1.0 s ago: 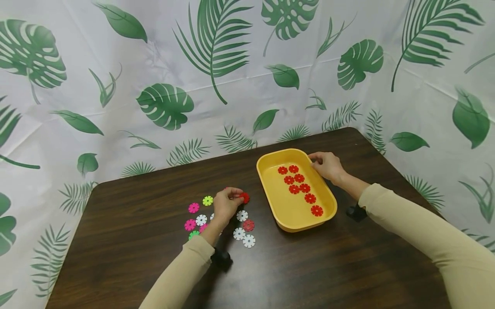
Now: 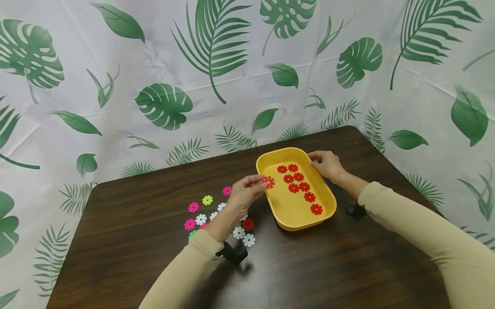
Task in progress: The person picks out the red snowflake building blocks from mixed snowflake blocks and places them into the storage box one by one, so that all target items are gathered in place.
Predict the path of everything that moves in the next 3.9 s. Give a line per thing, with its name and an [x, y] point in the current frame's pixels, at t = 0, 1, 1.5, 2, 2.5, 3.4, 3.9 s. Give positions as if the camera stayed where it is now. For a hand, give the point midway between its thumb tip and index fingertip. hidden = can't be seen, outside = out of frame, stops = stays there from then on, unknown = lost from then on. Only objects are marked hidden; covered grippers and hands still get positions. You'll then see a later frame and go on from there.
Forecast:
red snowflake block: [268, 183] [303, 188] [301, 194] [298, 197] stops
left hand: [268, 180] [303, 187] [302, 193] [299, 195] [296, 195] [296, 191] [297, 183]

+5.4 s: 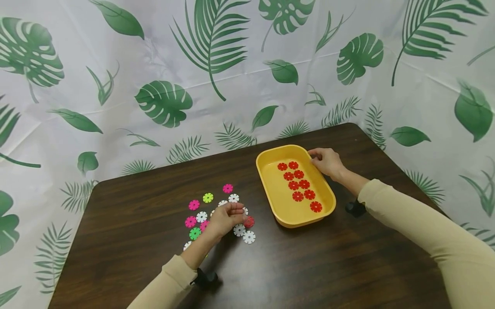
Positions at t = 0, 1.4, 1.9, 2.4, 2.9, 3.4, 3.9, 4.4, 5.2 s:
red snowflake block: [248, 221] [248, 221] [249, 222] [247, 220] [246, 220] [248, 217] [251, 202] [270, 190] [301, 191]
left hand: [247, 213] [253, 222] [253, 223] [252, 221] [252, 220] [253, 216] [255, 201] [274, 187] [306, 190]

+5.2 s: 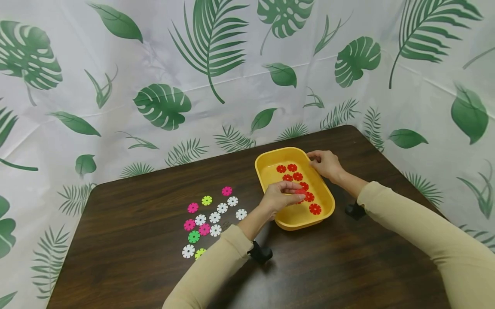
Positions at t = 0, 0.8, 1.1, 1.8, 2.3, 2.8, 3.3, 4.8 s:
red snowflake block: [300, 193] [305, 200] [305, 205] [301, 210] stops
left hand: [305, 192] [310, 201] [310, 205] [307, 209] [307, 210] [303, 208] [303, 207] [234, 163]
right hand: [311, 160] [311, 160] [310, 160] [311, 160] [311, 160] [311, 159] [311, 160] [318, 151]

